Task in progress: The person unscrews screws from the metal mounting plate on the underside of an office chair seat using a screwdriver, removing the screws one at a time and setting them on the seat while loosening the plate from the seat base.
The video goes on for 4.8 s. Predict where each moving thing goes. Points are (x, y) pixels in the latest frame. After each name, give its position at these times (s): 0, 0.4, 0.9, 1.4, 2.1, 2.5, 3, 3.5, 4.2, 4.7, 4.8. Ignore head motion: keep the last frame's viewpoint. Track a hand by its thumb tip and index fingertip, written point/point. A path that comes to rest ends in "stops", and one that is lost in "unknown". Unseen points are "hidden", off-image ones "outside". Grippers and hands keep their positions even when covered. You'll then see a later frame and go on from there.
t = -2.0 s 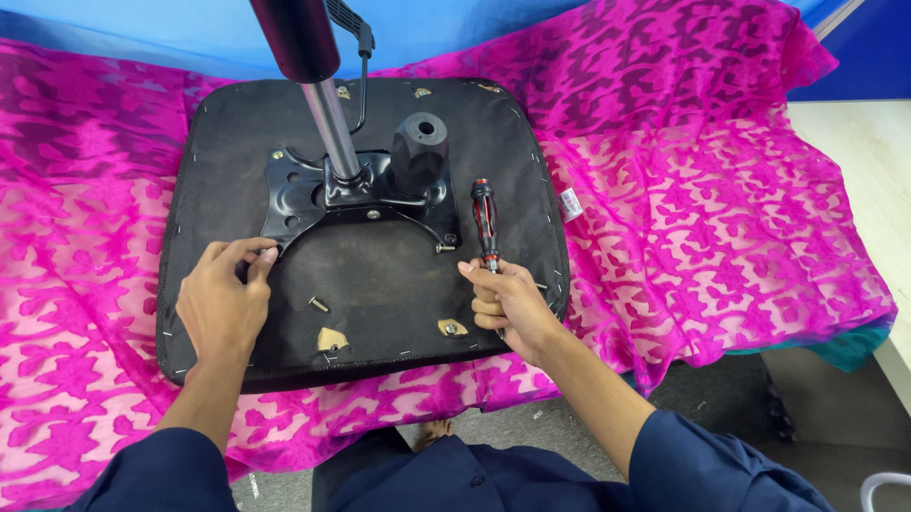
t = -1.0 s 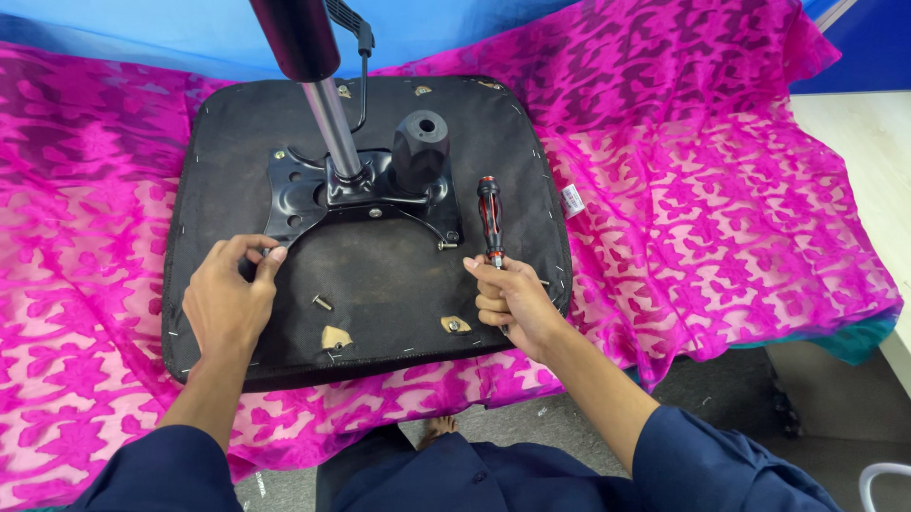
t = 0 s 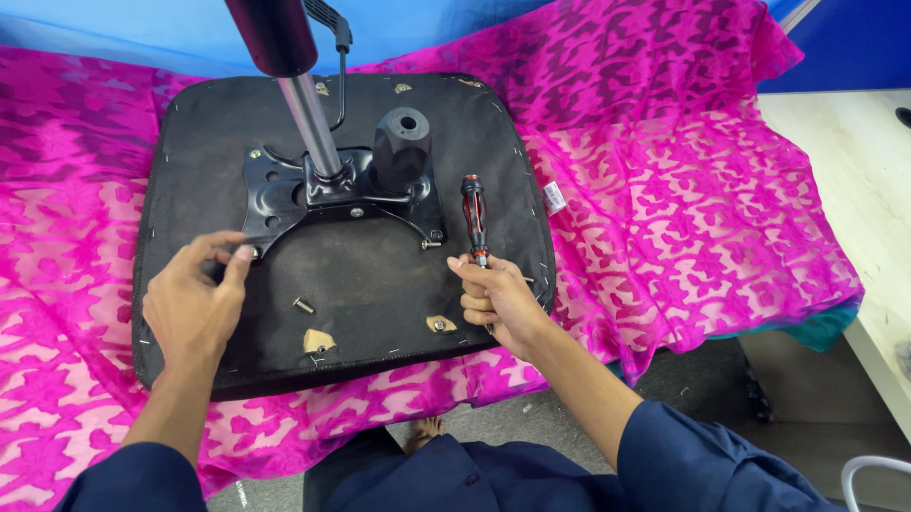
red and black screwdriver: (477, 239) (476, 237) (478, 239) (481, 238) (483, 240) (359, 260) (187, 214) (134, 222) (142, 217) stops
left hand: (242, 252)/(235, 245) (258, 250)/(239, 246) (253, 226)/(235, 252) (257, 253)/(244, 246) (233, 213)/(217, 246) (315, 191)/(326, 178) (91, 156)/(95, 141) (55, 177)/(23, 156) (76, 167)/(49, 157) (86, 159)/(55, 144) (76, 164)/(47, 150)
right hand: (453, 260)/(469, 271) (454, 258)/(470, 269) (456, 258)/(471, 269) (457, 258)/(472, 269) (457, 261)/(474, 272) (356, 315)/(373, 306) (410, 304)/(406, 281) (419, 313)/(418, 306) (418, 315)/(417, 312) stops

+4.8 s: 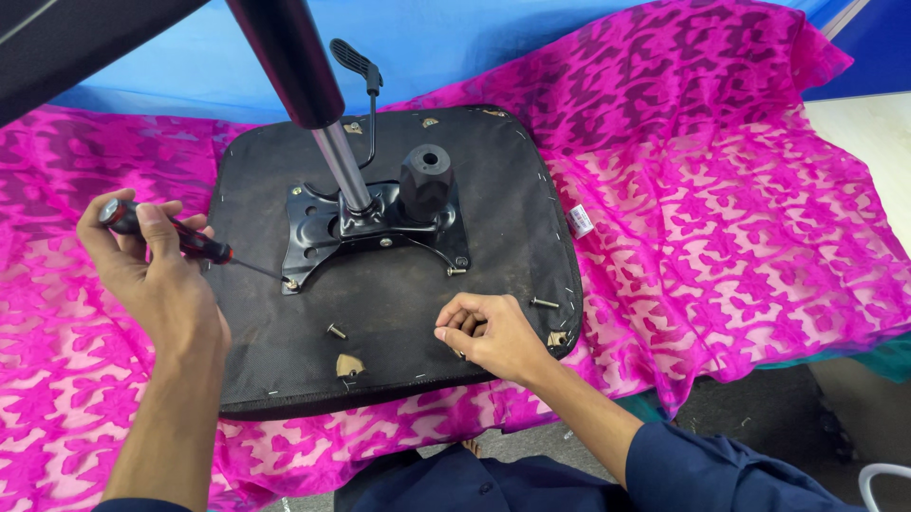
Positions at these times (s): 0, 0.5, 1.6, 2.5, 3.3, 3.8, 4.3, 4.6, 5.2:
red and black screwdriver: (201, 246) (209, 246) (223, 248) (214, 257) (234, 243) (243, 230) (230, 239) (237, 233) (243, 244)
left hand: (148, 206)/(128, 195) (183, 200)/(134, 203) (150, 236)/(190, 216) (172, 230)/(194, 234) (183, 166)/(212, 197) (196, 178)/(208, 181) (198, 165)/(188, 179) (177, 166)/(204, 177) (221, 171)/(213, 184)

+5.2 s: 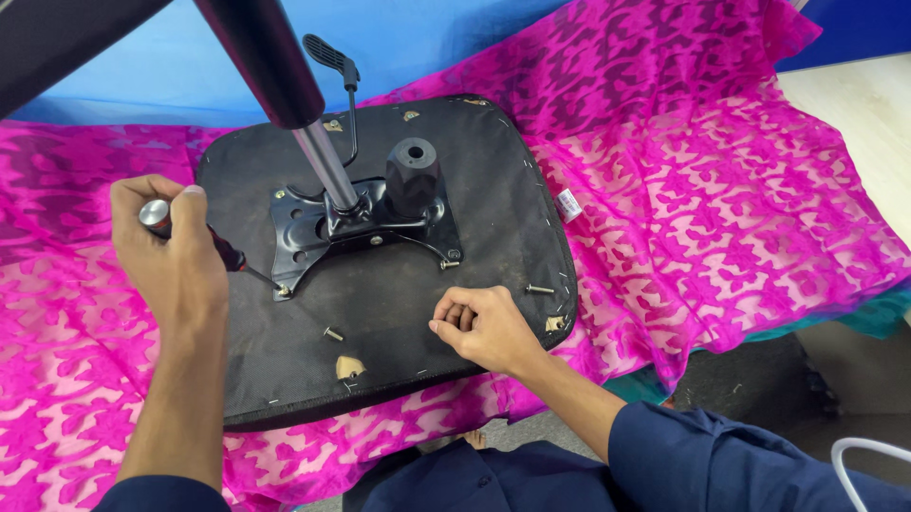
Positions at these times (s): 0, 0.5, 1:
left hand: (195, 181)/(187, 195) (119, 187)/(177, 185) (193, 189)/(178, 216)

